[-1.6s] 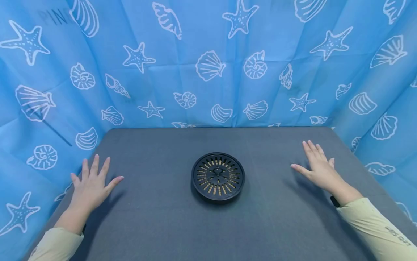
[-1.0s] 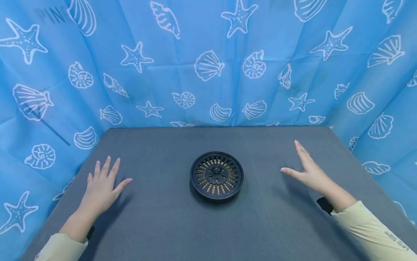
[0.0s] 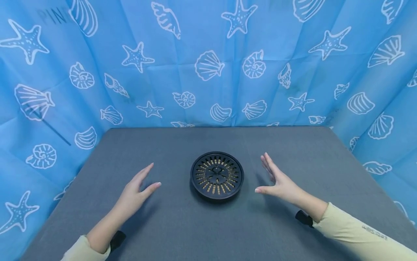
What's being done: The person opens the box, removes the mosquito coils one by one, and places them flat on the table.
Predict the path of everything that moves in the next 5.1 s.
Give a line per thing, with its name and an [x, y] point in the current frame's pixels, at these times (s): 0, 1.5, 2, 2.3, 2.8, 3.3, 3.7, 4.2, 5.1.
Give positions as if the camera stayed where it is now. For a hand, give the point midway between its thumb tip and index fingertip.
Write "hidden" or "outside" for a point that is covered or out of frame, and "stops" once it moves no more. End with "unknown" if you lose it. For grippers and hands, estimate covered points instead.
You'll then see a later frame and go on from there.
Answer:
black slotted round lid: [217, 174] [217, 174] [218, 174] [218, 174] [218, 174] [218, 174] [217, 174] [210, 169] [185, 166]
left hand: [160, 173] [215, 165] [220, 165] [221, 166] [221, 166] [220, 166] [220, 163] [211, 158] [184, 155]
right hand: [264, 169] [241, 178] stops

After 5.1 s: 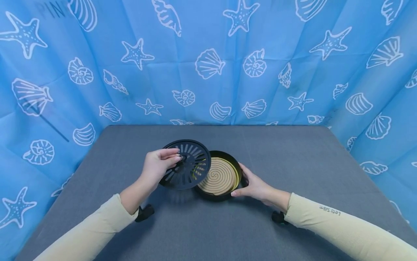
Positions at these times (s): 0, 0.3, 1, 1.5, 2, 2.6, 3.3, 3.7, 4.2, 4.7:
black slotted round lid: [184, 164] [178, 163] [166, 165] [163, 167] [165, 172] [165, 174] stops
left hand: [183, 153] [177, 152] [165, 155] [162, 158] [164, 161] [165, 165] [160, 165] [156, 156] [176, 155] [193, 163]

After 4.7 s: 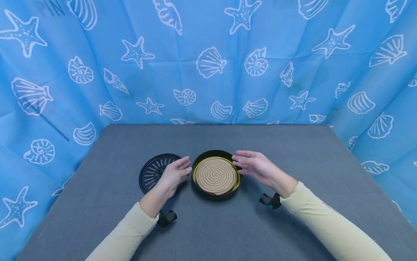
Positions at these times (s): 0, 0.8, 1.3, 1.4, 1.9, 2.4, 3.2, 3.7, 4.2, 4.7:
tan spiral mosquito coil: [216, 175] [215, 175] [214, 175] [214, 175] [213, 174] [211, 173] [217, 166] [229, 153] [239, 144] [247, 137]
right hand: [242, 156] [236, 160] [234, 158] [234, 158] [231, 155] [223, 164] [235, 158] [246, 148] [256, 139] [264, 134]

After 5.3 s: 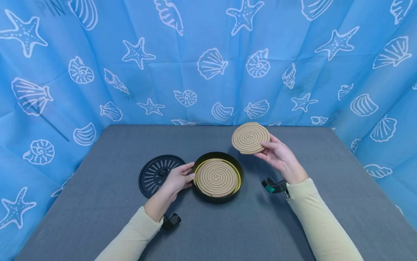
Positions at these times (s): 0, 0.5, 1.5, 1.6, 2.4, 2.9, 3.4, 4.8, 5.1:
tan spiral mosquito coil: [251, 138] [251, 140] [250, 143] [251, 144] [251, 147] stops
right hand: [268, 136] [267, 138] [266, 145] [267, 146] [275, 149] [280, 150] [279, 152] [246, 156] [242, 155]

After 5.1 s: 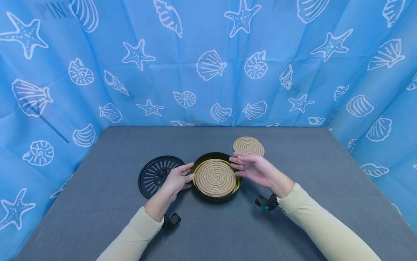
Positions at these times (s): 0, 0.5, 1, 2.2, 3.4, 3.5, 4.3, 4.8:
tan spiral mosquito coil: [216, 178] [216, 178] [215, 178] [214, 177] [218, 175] [221, 173] [236, 166] [246, 159]
right hand: [240, 156] [238, 155] [234, 156] [231, 155] [231, 163] [234, 163] [251, 155] [262, 149]

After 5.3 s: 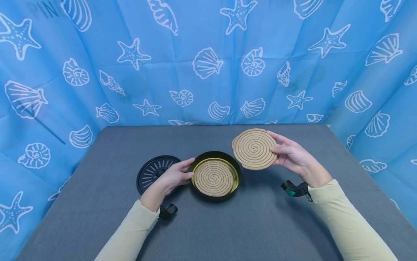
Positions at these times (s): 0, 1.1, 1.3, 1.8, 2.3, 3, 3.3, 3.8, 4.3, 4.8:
tan spiral mosquito coil: [255, 149] [275, 136] [277, 136] [281, 136] [285, 137] [286, 142] [285, 143] [284, 143] [284, 148] [283, 149]
right hand: [272, 140] [294, 131] [297, 131] [299, 132] [303, 134] [304, 138] [303, 140] [304, 140] [313, 145] [315, 145]

